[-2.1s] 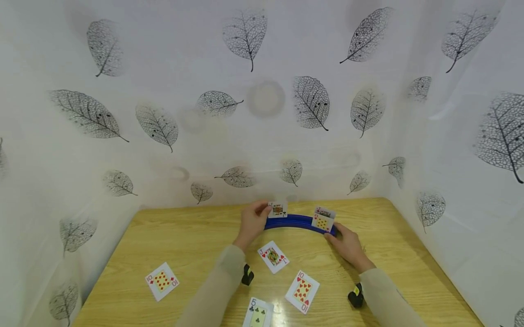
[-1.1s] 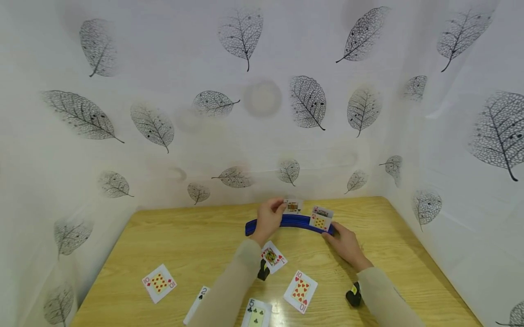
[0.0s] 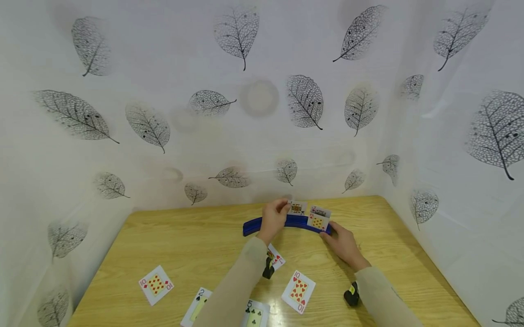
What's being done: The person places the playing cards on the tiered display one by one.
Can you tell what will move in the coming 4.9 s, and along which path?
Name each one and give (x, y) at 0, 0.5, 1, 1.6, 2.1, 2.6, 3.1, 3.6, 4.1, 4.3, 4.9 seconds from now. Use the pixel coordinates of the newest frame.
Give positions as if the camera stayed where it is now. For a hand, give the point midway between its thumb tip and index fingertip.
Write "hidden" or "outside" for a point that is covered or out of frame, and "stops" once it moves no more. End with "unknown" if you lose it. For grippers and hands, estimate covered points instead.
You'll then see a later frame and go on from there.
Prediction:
left hand: (290, 204) (290, 206) (289, 205) (285, 208) (275, 222) (265, 239) (264, 254) (261, 259) (259, 257) stops

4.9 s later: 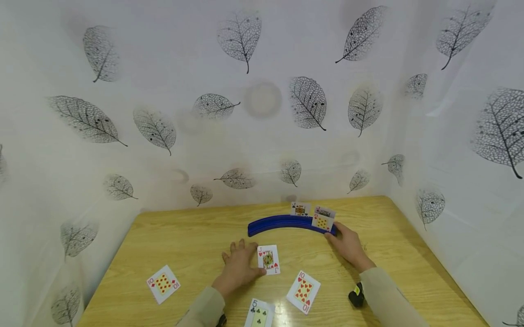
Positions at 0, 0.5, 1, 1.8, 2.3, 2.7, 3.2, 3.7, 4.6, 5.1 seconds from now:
jack of hearts card: (269, 260) (268, 260) (272, 258) (285, 247) (286, 239) (290, 232) (294, 224) (297, 220) stops
left hand: (261, 258) (261, 256) (265, 251) (279, 239) (281, 232) (285, 226) (289, 219) (292, 215) (296, 214) (296, 215)

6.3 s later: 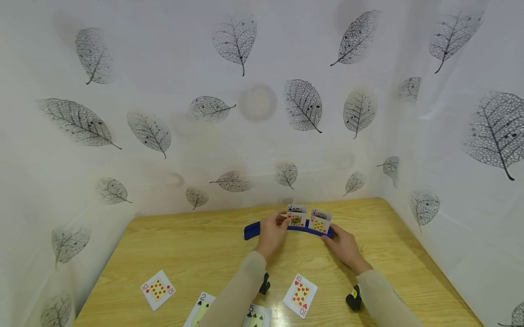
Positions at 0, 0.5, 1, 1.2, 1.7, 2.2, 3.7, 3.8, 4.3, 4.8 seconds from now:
ten of diamonds card: (158, 290) (158, 290) (158, 290) (158, 290) (158, 290) (158, 290) (157, 290) (157, 290) (155, 286) (161, 275)
left hand: (289, 216) (274, 219) (249, 220) (235, 222) (200, 237) (167, 263) (153, 291) (153, 290) (151, 284) (151, 274)

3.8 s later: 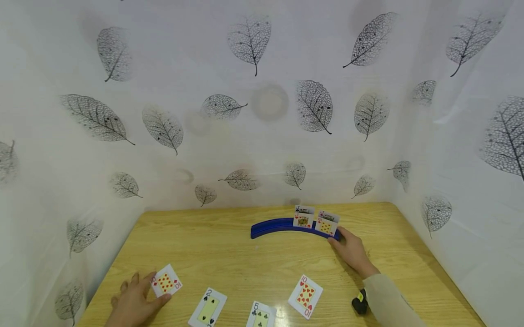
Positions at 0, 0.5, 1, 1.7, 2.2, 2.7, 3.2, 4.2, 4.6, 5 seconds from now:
ten of diamonds card: (165, 283) (164, 279) (170, 269) (195, 244) (217, 227) (238, 216) (255, 210) (274, 211) (278, 211) (279, 212)
left hand: (161, 284) (160, 278) (160, 267) (188, 243) (211, 226) (231, 214) (249, 208) (269, 209) (274, 209) (275, 210)

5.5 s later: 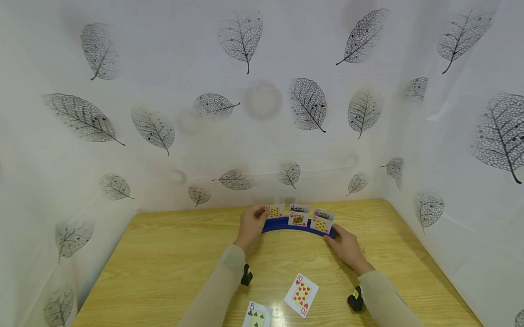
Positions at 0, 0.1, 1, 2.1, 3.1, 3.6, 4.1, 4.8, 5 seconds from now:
two of spades card: (204, 311) (204, 311) (204, 311) (204, 311) (204, 305) (205, 304) (204, 303) (209, 291) (215, 282)
left hand: (269, 209) (269, 209) (240, 229) (208, 288) (204, 300) (203, 298) (203, 299) (206, 279) (209, 272)

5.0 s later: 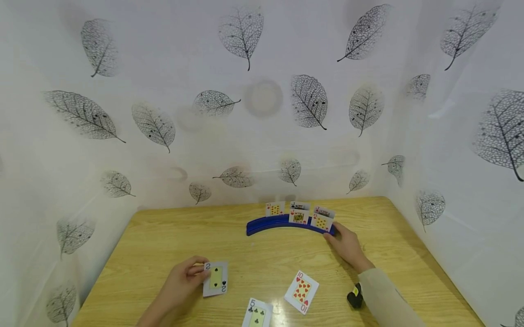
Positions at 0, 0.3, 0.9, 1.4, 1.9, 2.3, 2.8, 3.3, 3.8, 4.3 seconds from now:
two of spades card: (215, 279) (222, 265) (242, 241) (254, 227) (264, 220) (273, 218) stops
left hand: (210, 269) (216, 257) (236, 236) (249, 223) (259, 217) (268, 216) stops

